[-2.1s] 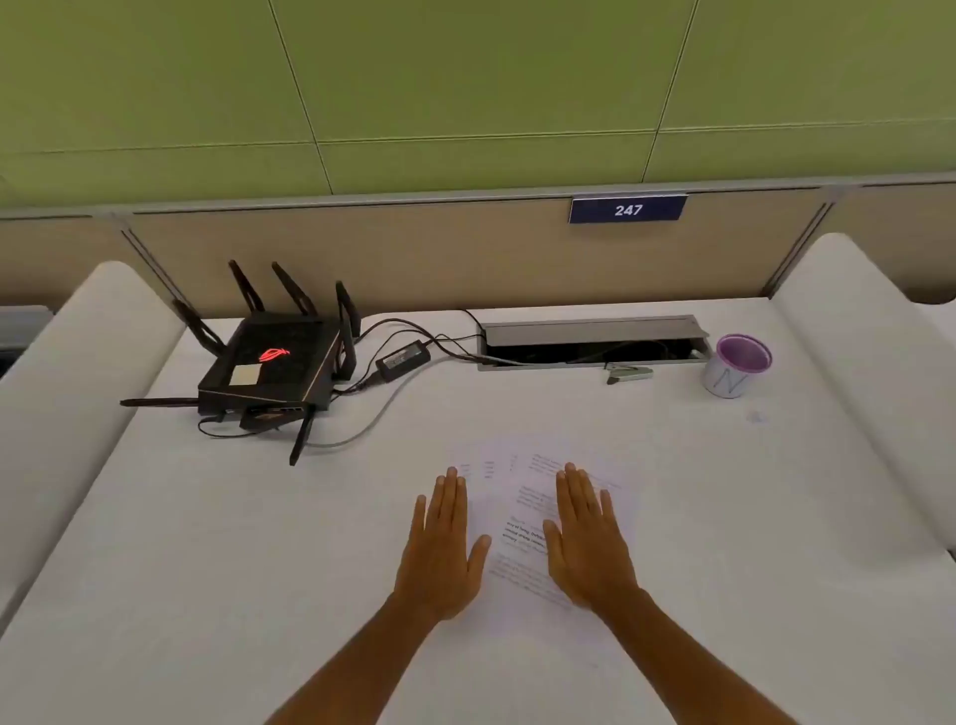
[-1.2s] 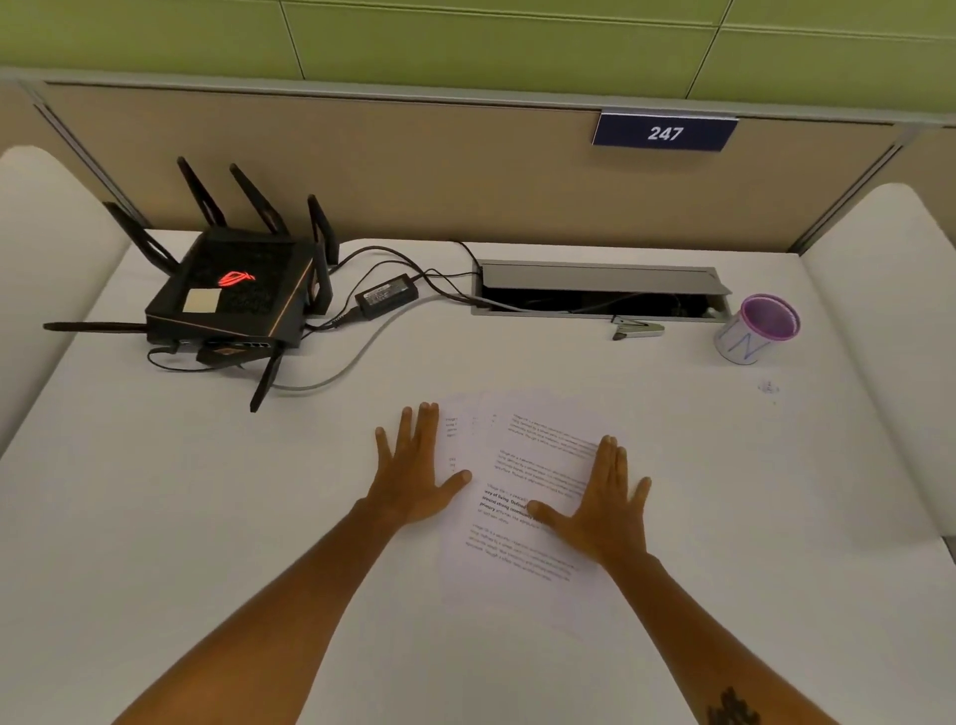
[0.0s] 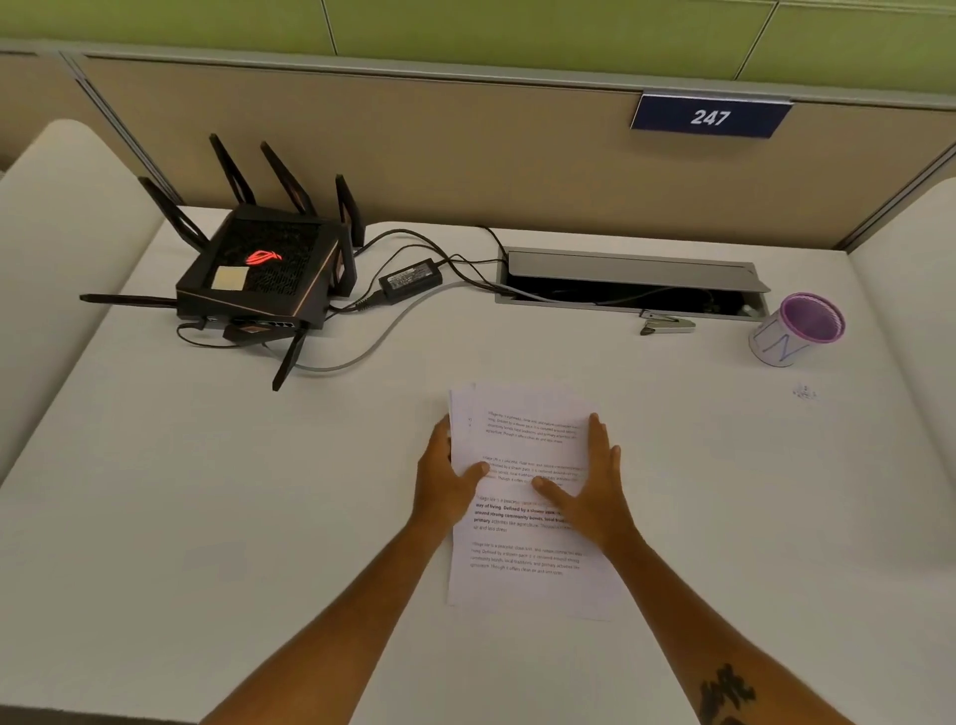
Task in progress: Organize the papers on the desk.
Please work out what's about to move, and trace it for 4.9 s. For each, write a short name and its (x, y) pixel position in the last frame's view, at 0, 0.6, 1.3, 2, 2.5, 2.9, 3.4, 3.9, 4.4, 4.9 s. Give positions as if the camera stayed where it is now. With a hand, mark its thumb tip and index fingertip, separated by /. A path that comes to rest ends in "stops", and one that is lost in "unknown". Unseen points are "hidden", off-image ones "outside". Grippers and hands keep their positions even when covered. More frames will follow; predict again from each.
stack of printed papers: (527, 496) (536, 471) (563, 435) (513, 413) (513, 419) (526, 438) (534, 436) (523, 440) (526, 413) (534, 426)
left hand: (485, 460)/(455, 413) (497, 438)/(480, 407) (508, 423)/(477, 391) (446, 423)/(445, 407) (442, 449)/(421, 421) (426, 427)/(413, 395) (449, 456)/(436, 434) (435, 454)/(432, 439) (478, 476)/(459, 444) (466, 433)/(455, 393)
right hand: (536, 476)/(599, 417) (578, 456)/(590, 430) (600, 455)/(621, 429) (597, 490)/(598, 469) (595, 471)/(598, 451) (632, 448)/(631, 440) (607, 471)/(612, 458) (601, 478)/(608, 459) (547, 448)/(568, 412) (570, 434)/(574, 409)

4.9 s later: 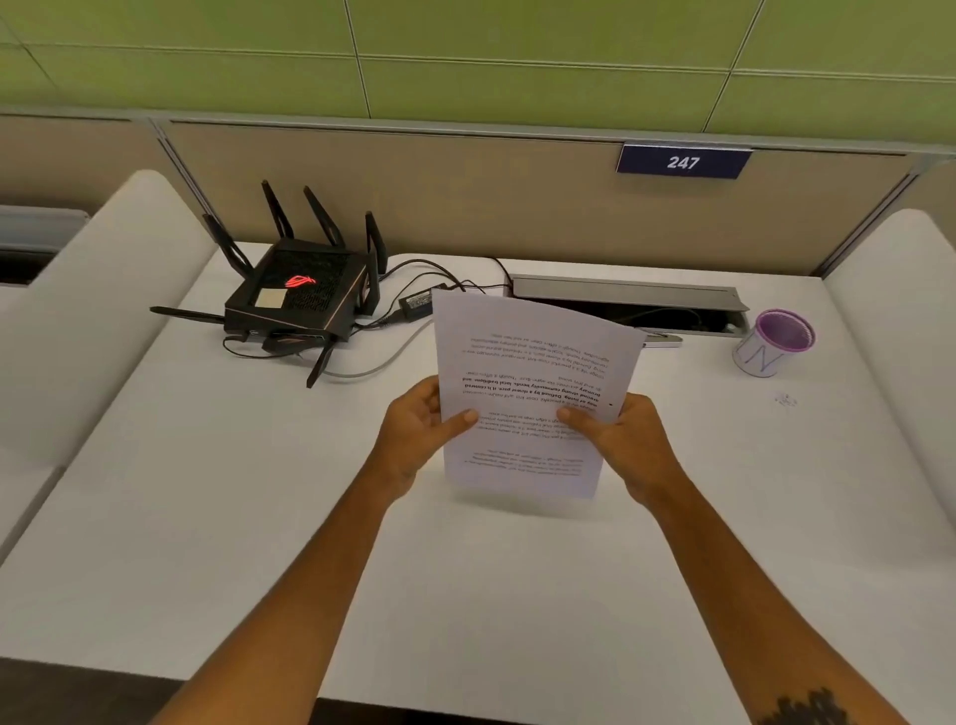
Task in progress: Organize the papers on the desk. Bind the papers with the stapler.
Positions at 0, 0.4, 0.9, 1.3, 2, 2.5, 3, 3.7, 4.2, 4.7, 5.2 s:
stack of printed papers: (530, 402) (534, 416) (527, 446) (486, 407) (524, 419) (524, 426) (529, 458) (507, 457) (527, 470) (543, 496) (546, 473)
left hand: (473, 412)/(464, 381) (489, 419)/(482, 397) (482, 445)/(475, 422) (450, 425)/(443, 403) (401, 428)/(392, 402) (443, 436)/(433, 417) (448, 464)/(439, 446) (443, 490)/(435, 470) (448, 460)/(403, 419) (513, 409)/(514, 402) (516, 410)/(519, 411)
right hand: (561, 411)/(565, 391) (568, 424)/(577, 404) (557, 459)/(560, 442) (569, 466)/(564, 449) (584, 443)/(592, 422) (598, 449)/(600, 426) (586, 482)/(596, 454) (596, 452)/(596, 433) (606, 427)/(600, 420) (601, 426)/(598, 422) (631, 376)/(628, 384)

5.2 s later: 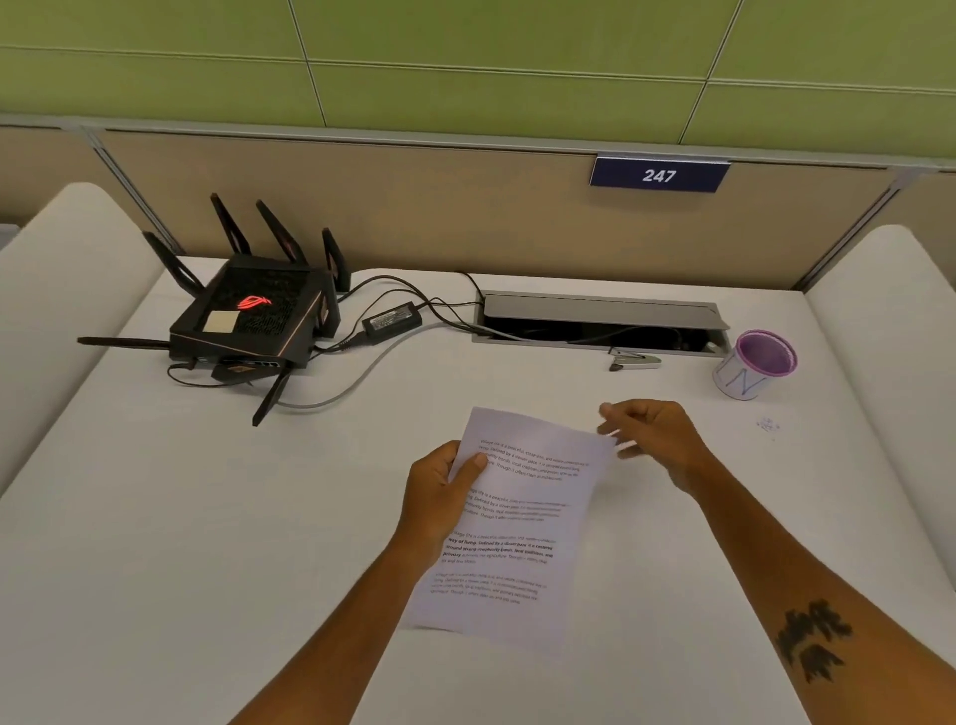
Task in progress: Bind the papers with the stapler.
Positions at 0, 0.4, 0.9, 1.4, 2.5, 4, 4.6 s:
stack of printed papers: (511, 523) (529, 524) (529, 521) (505, 511) (452, 548) (457, 547) (474, 550)
small metal stapler: (635, 360) (635, 360) (626, 367) (584, 392) (536, 430) (526, 441) (523, 435)
left hand: (478, 452)/(482, 452) (492, 448)/(498, 456) (497, 452)/(504, 463) (474, 432)/(482, 438) (485, 449)/(486, 453) (526, 459)/(513, 436) (523, 448)/(511, 432)
right hand: (604, 410)/(601, 418) (623, 386)/(631, 341) (618, 383)/(622, 365) (581, 399)/(573, 384) (527, 451)/(510, 423) (517, 449)/(510, 441) (516, 440)/(503, 436)

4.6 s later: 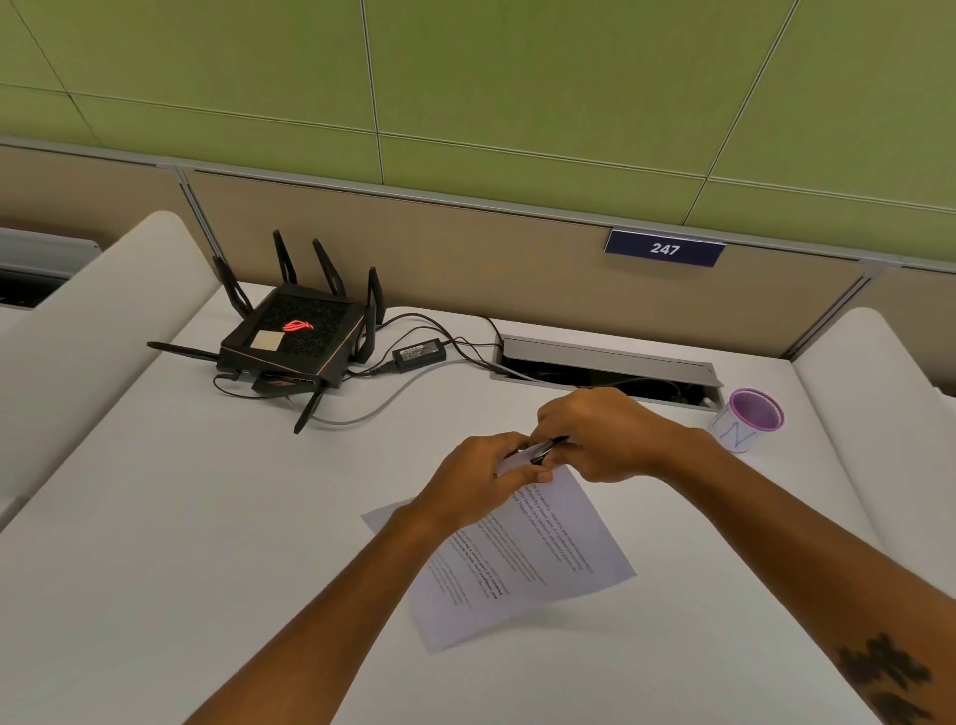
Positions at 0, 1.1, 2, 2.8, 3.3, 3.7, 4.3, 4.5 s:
stack of printed papers: (496, 553) (512, 499) (508, 482) (570, 500) (609, 438) (581, 450) (513, 486) (512, 487)
small metal stapler: (550, 448) (625, 413) (612, 428) (658, 437) (696, 421) (690, 414) (687, 460) (654, 484)
left hand: (546, 463)/(533, 453) (491, 426)/(498, 421) (493, 406)/(484, 395) (575, 461)/(558, 388) (597, 479)/(547, 392) (619, 524)/(562, 407) (477, 489)/(478, 439) (473, 485)/(476, 438)
right hand: (541, 455)/(529, 451) (579, 416)/(584, 425) (556, 412)/(569, 402) (615, 395)/(611, 438) (661, 370)/(636, 390) (633, 375)/(618, 404) (639, 446)/(645, 432) (603, 477)/(600, 487)

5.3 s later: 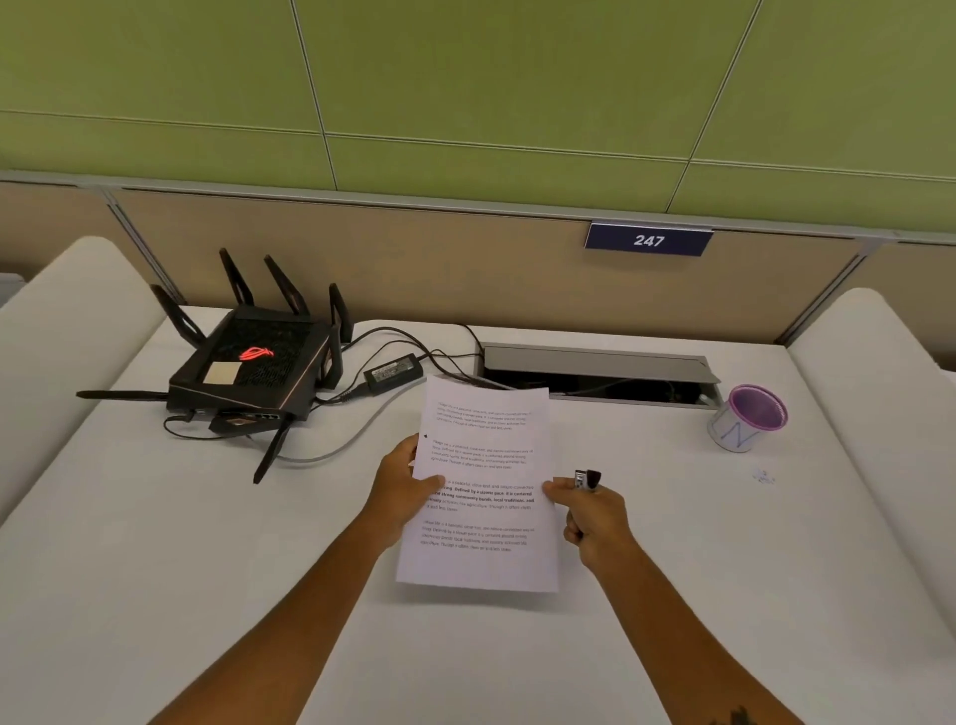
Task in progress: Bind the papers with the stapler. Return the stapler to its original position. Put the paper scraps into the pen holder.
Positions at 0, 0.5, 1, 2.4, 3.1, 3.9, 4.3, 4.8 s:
stack of printed papers: (481, 484) (465, 471) stops
small metal stapler: (586, 480) (546, 464) (539, 466) (632, 420) (648, 419) stops
left hand: (444, 476)/(436, 439) (428, 460)/(408, 420) (424, 469)/(409, 440) (497, 520)/(460, 475) (522, 542)/(483, 490) (638, 596)/(600, 530) (638, 599)/(601, 539) (636, 591)/(605, 535)
right hand: (545, 491)/(552, 489) (516, 472)/(526, 474) (513, 471)/(524, 475) (639, 430)/(631, 410) (667, 473)/(675, 435) (778, 566)/(791, 523) (798, 510)/(791, 482) (779, 506)/(757, 464)

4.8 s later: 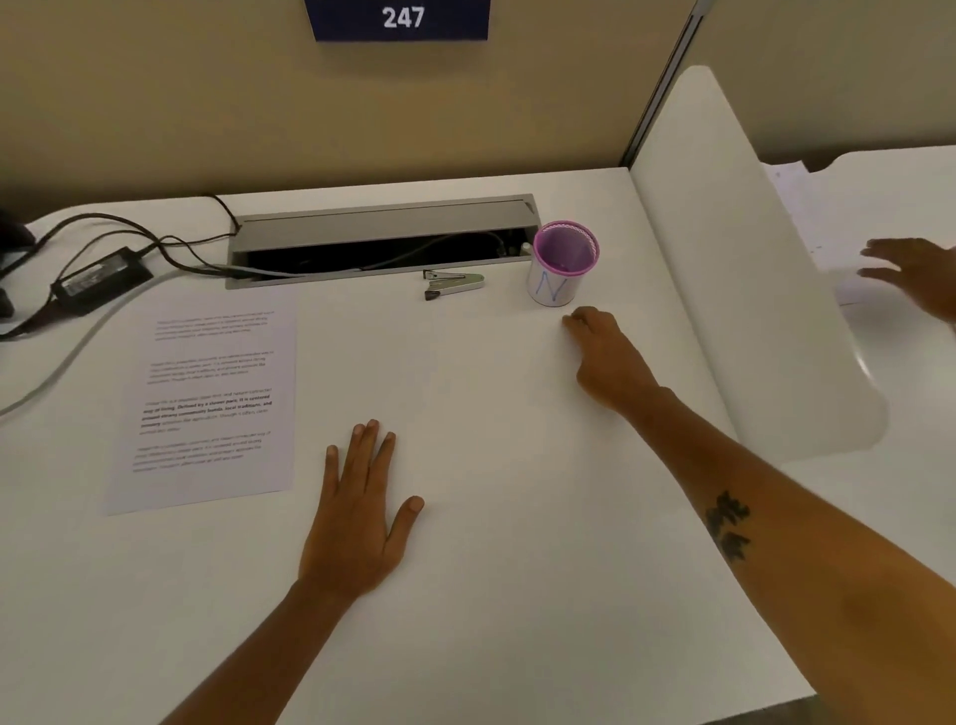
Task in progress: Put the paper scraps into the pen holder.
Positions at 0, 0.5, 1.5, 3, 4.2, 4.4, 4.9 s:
small paper scraps: (586, 344) (590, 358) (589, 366) (582, 351) (579, 232) hidden hidden
right hand: (593, 360)/(574, 317) (605, 376)/(595, 346) (617, 388)/(594, 370) (591, 364)/(580, 354) (580, 235)/(581, 228) (594, 237)/(593, 228) (575, 386)/(581, 373)

